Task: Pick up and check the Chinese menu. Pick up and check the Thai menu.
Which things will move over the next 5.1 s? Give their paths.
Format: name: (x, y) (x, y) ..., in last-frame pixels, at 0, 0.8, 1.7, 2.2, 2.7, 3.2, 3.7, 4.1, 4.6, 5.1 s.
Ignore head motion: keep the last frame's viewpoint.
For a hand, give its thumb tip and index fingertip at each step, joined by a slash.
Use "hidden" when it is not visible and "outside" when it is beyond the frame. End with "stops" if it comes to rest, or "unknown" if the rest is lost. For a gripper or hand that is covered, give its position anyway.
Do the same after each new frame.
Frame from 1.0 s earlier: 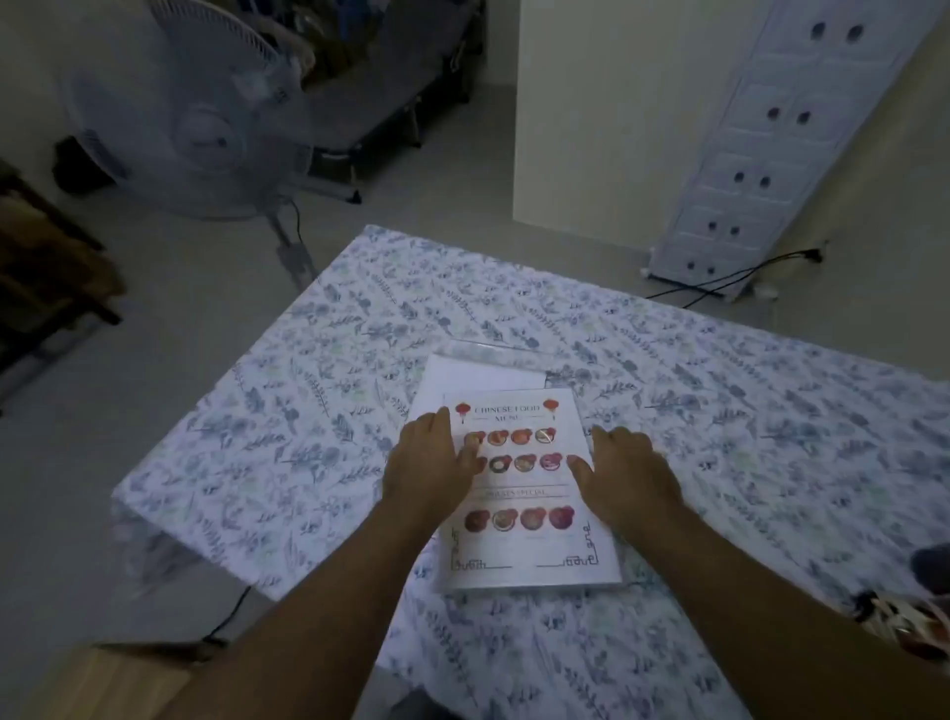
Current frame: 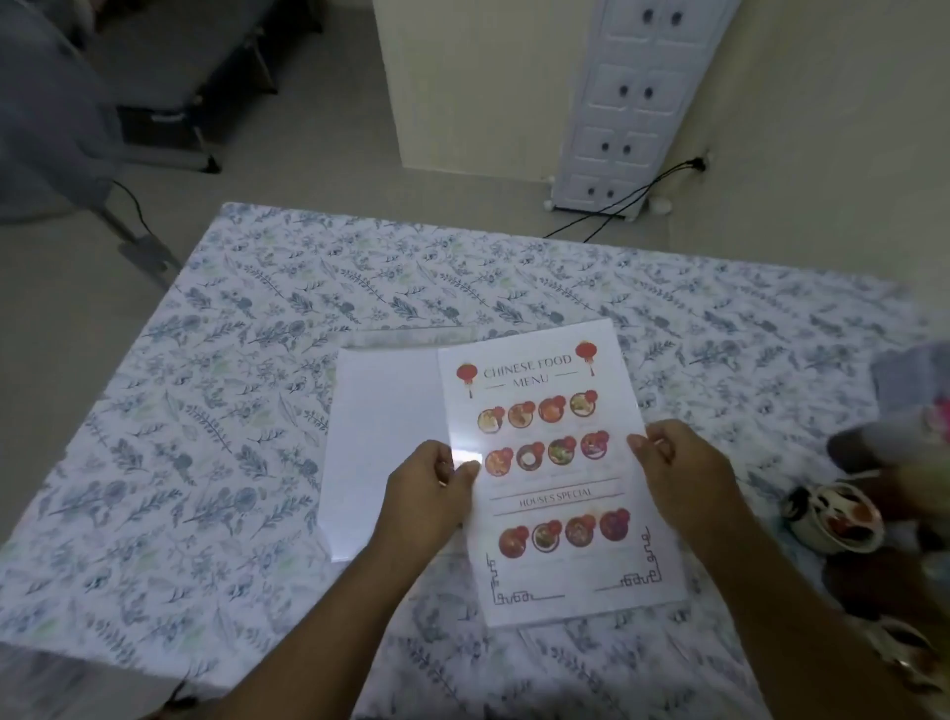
Chinese food menu stand: (558, 472) (673, 432) (671, 431) (681, 432) stops
Thai food menu stand: (386, 438) (386, 438) (386, 438) (386, 438) (386, 438) (386, 438) (287, 441) (307, 461) (323, 414) (336, 417)
left hand: (473, 459)/(456, 474) (591, 440)/(588, 438) (590, 441)/(585, 433) (581, 469)/(550, 419) (402, 515)/(362, 465) (349, 494)/(308, 456) (342, 487)/(333, 480) (283, 475)/(308, 453) (287, 398)/(292, 385) (287, 369)/(297, 361)
right hand: (637, 433)/(641, 446) (771, 457)/(769, 460) (769, 455)/(770, 460) (756, 519)/(771, 472) (476, 540)/(485, 473) (443, 498)/(484, 479) (462, 496)/(458, 482) (488, 474)/(484, 454) (490, 395)/(483, 394) (482, 382)/(476, 390)

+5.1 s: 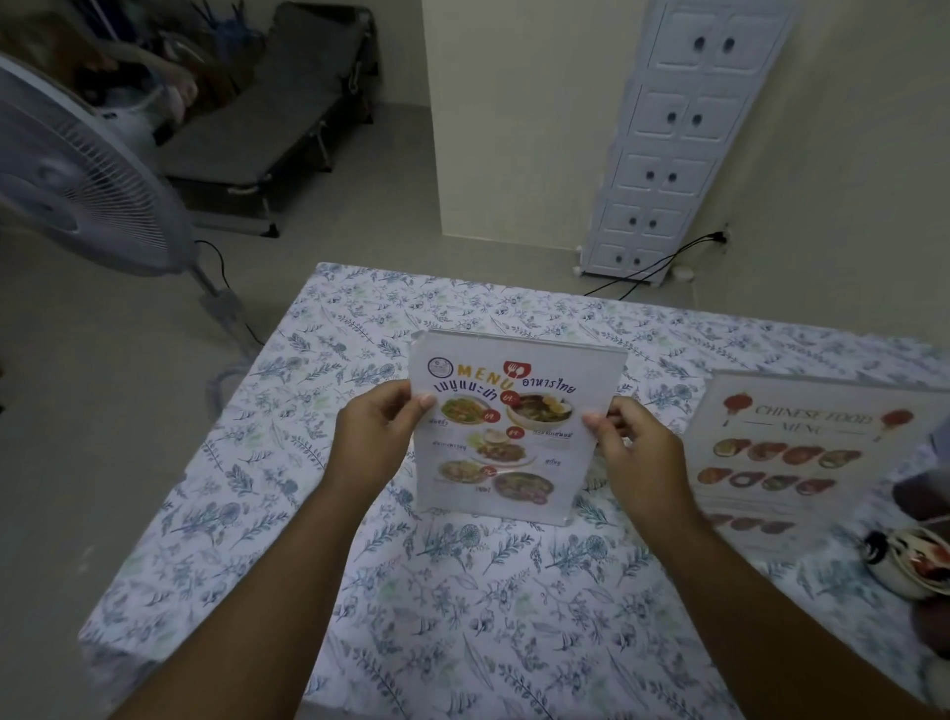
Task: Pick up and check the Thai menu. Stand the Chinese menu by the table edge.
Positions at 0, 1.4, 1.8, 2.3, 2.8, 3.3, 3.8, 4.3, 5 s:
Chinese food menu stand: (782, 469) (782, 469) (782, 469) (804, 392) outside (942, 286) outside outside hidden
left hand: (426, 398)/(434, 391) (616, 571)/(571, 486) (725, 522)/(674, 439) (729, 370)/(734, 371) (878, 256)/(883, 261) (868, 277)/(865, 281) (894, 270)/(853, 261) (853, 364)/(793, 314) (451, 443)/(414, 413)
right hand: (594, 414)/(589, 421) (729, 587)/(758, 520) (863, 544)/(904, 512) (901, 390)/(924, 417) outside outside outside (905, 364)/(920, 320) (593, 453)/(594, 425)

